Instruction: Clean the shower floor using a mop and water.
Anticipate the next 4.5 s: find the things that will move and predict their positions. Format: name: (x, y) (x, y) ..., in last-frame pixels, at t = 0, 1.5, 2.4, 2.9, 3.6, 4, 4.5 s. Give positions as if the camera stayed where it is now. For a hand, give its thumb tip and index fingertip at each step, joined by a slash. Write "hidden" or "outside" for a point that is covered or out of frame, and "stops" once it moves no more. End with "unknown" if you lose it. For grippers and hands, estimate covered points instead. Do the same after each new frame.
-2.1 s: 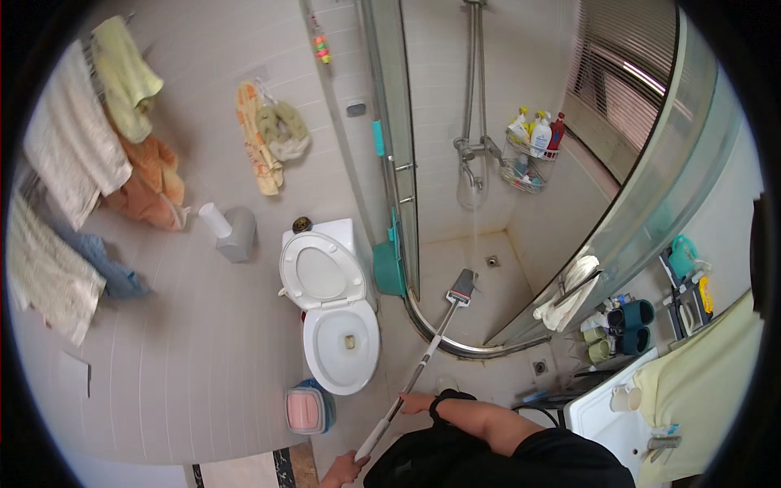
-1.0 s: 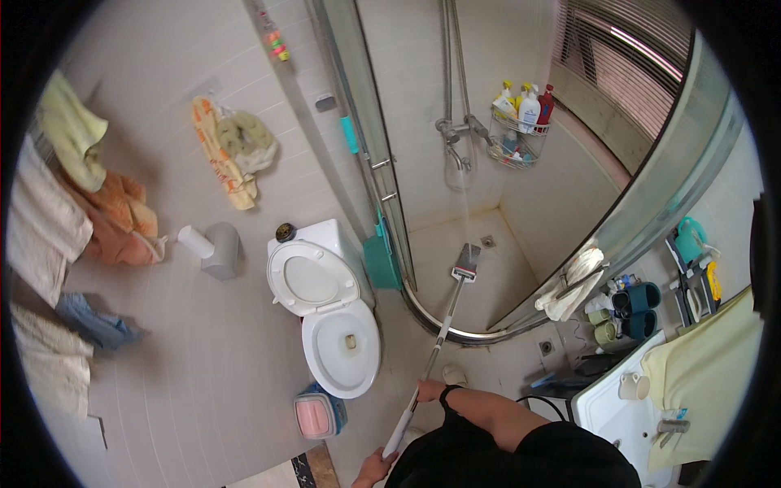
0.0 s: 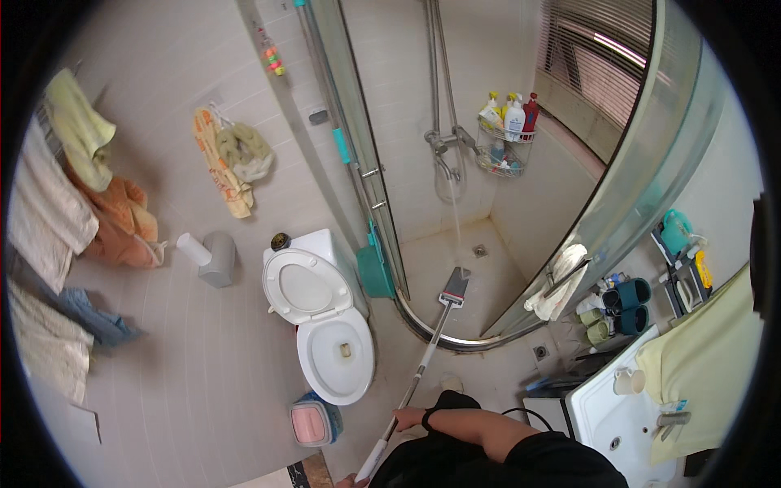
long-handled flat mop: (425, 361) (413, 395) (438, 341) (450, 327) (428, 385) (421, 394) (446, 349)
left hand: (366, 479)/(359, 473) outside (391, 450)/(387, 458) (422, 429)/(416, 443) outside outside (400, 465)/(392, 471)
right hand: (397, 428)/(395, 415) (392, 449)/(388, 431) (421, 396)/(417, 388) (440, 377)/(437, 369) (409, 437)/(407, 422) (400, 446)/(401, 437) (424, 407)/(422, 398)

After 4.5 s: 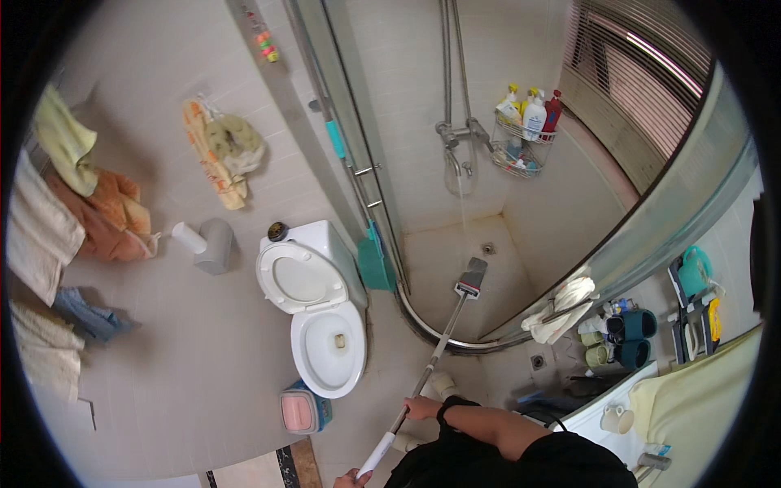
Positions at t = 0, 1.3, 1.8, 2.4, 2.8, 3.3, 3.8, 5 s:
long-handled flat mop: (434, 359) (405, 403) (414, 384) (437, 334) (429, 349) (393, 406) (399, 396) (409, 359)
left hand: (370, 472)/(364, 475) outside (339, 481)/(338, 484) (393, 441)/(386, 446) (384, 457)/(376, 462) outside outside (359, 463)/(354, 466)
right hand: (406, 413)/(405, 404) (370, 458)/(367, 448) (372, 452)/(372, 448) (415, 378)/(413, 374) (402, 404)/(403, 391) (361, 458)/(366, 451) (364, 445)/(369, 440) (381, 408)/(385, 405)

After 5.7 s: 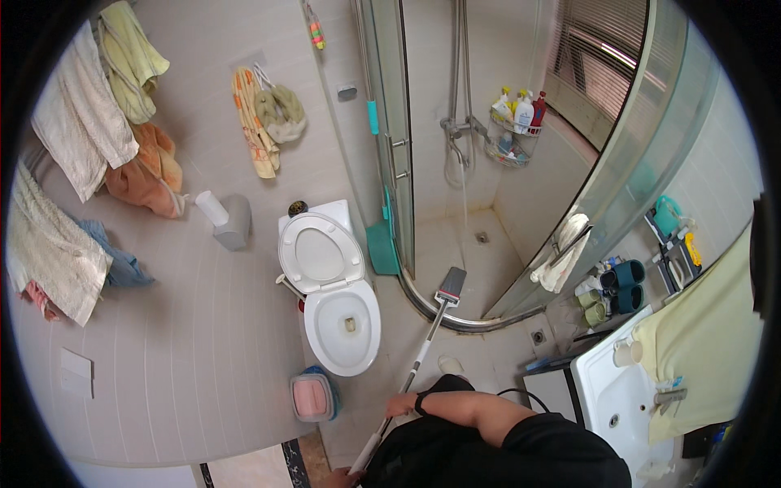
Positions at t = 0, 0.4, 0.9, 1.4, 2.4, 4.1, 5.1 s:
long-handled flat mop: (417, 364) (432, 336) (451, 291) (448, 304) (424, 357) (424, 332) (443, 198)
left hand: (364, 470)/(362, 477) (376, 452)/(377, 456) (411, 393)/(409, 403) (408, 407)/(405, 415) (374, 466)/(371, 474) (359, 439)/(358, 442) (352, 169)/(353, 185)
right hand: (386, 413)/(400, 412) (403, 387)/(411, 391) (423, 338)/(435, 343) (419, 351)/(431, 355) (395, 409)/(402, 402) (397, 387)/(401, 378) (488, 147)/(486, 151)

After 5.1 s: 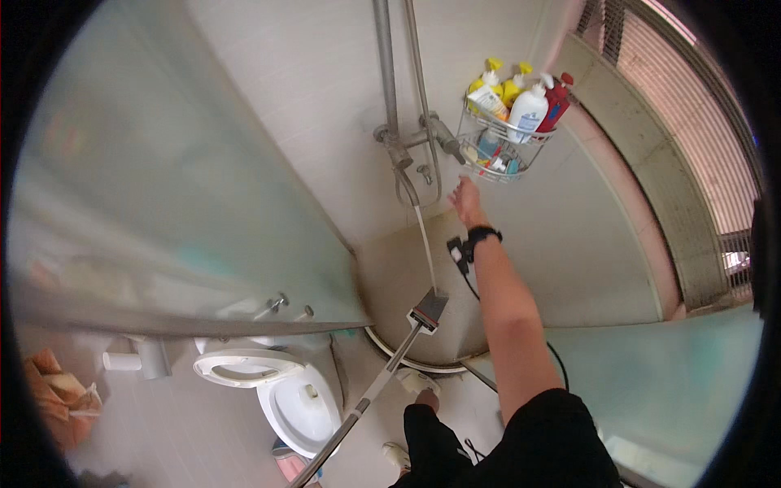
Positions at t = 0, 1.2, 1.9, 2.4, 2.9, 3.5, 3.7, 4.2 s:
long-handled flat mop: (366, 400) (380, 415) outside (394, 476) (402, 441) (393, 441) (387, 438) (369, 433)
right hand: (461, 172)/(457, 175) (423, 338)/(423, 346) (405, 418)/(404, 428) (399, 442)/(401, 446) (399, 432)/(401, 436) (393, 414)/(396, 416) (387, 406)/(391, 409) (380, 359)/(382, 360)

